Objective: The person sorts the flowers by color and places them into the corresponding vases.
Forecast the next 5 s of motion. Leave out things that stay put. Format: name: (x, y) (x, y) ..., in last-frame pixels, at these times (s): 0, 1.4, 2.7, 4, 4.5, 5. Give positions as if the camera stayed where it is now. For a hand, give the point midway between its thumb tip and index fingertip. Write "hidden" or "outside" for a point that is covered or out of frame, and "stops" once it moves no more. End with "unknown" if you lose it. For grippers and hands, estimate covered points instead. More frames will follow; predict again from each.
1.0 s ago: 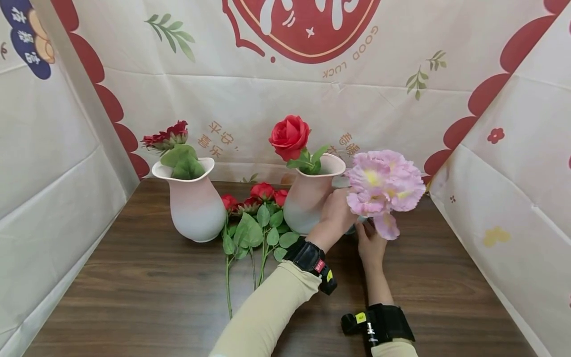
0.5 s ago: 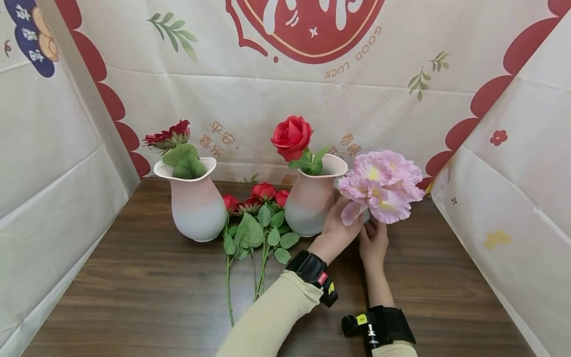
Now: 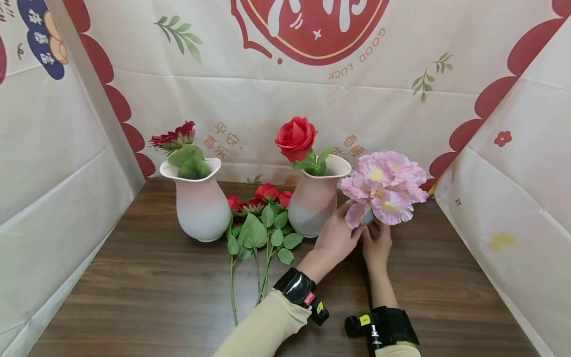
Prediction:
left hand: (371, 216) (226, 191) (201, 193) stops
right hand: (378, 219) (377, 218) (377, 218) (278, 242) (263, 257) (271, 269)

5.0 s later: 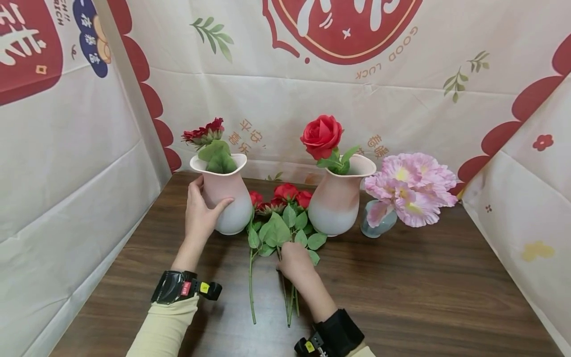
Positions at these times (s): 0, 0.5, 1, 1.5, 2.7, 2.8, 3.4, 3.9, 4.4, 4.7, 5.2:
dark red sunflower: (277, 230) (279, 229) (283, 218) (279, 201) (295, 147) (291, 130) (259, 83) (212, 103) (195, 149) stops
right hand: (290, 266) (294, 265) (295, 254) (291, 240) (271, 168) (268, 158) (241, 127) (233, 148) (259, 167) (275, 176) (312, 185)

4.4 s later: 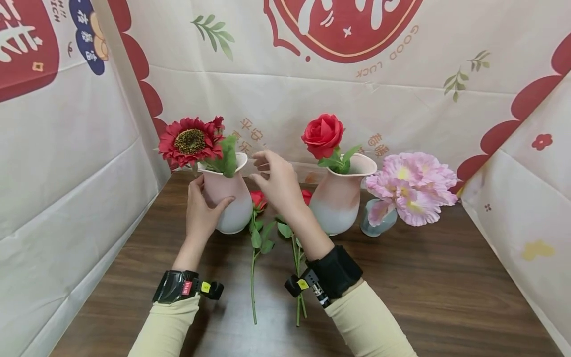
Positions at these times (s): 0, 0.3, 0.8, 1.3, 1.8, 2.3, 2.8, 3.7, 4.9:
red rose: (256, 237) (256, 237) (256, 237) (256, 237) (256, 237) (256, 237) (256, 237) (257, 235) (265, 197)
left hand: (228, 186) (228, 186) (228, 186) (227, 186) (228, 186) (226, 188) (234, 230) (266, 261) (273, 240)
right hand: (260, 166) (276, 175) (313, 184) (356, 187) stops

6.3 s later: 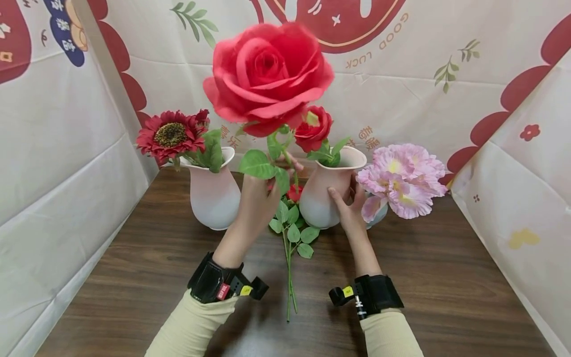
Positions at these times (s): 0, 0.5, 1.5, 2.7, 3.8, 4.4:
red rose: (270, 124) (288, 104) (334, 109) (350, 148) stops
left hand: (305, 165) (331, 139) (338, 147) (297, 181) (297, 243) (298, 258)

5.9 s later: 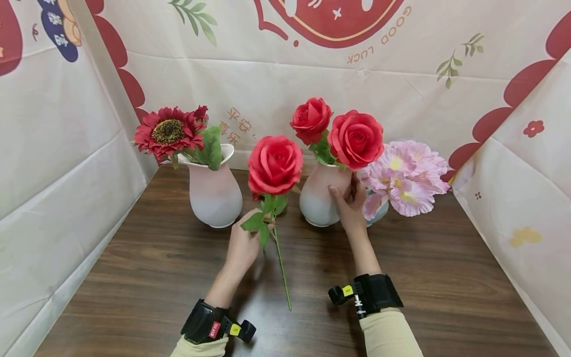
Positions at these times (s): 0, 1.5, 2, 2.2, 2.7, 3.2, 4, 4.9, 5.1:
red rose: (270, 193) (271, 216) (259, 199) (276, 187) (333, 149) (332, 130) (352, 100) (341, 136) (341, 136)
left hand: (282, 221) (326, 181) (334, 166) (336, 183) (336, 162) (350, 149) (343, 152) (319, 165) (308, 174)

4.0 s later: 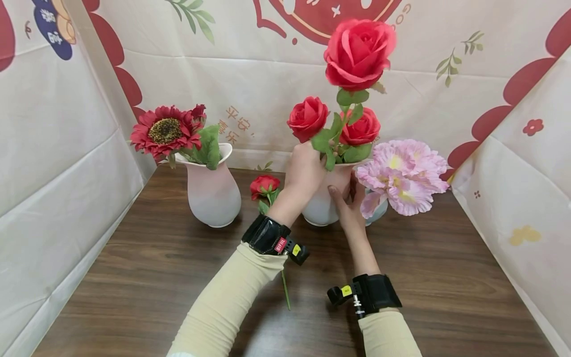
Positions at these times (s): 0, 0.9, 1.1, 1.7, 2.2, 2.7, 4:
red rose: (351, 99) (341, 135) stops
red rose: (267, 205) (267, 205) (267, 205) (267, 205) (267, 205) (275, 222) (277, 185)
left hand: (342, 151) (317, 165) (306, 173) (288, 195) (280, 220) (286, 243) (283, 220)

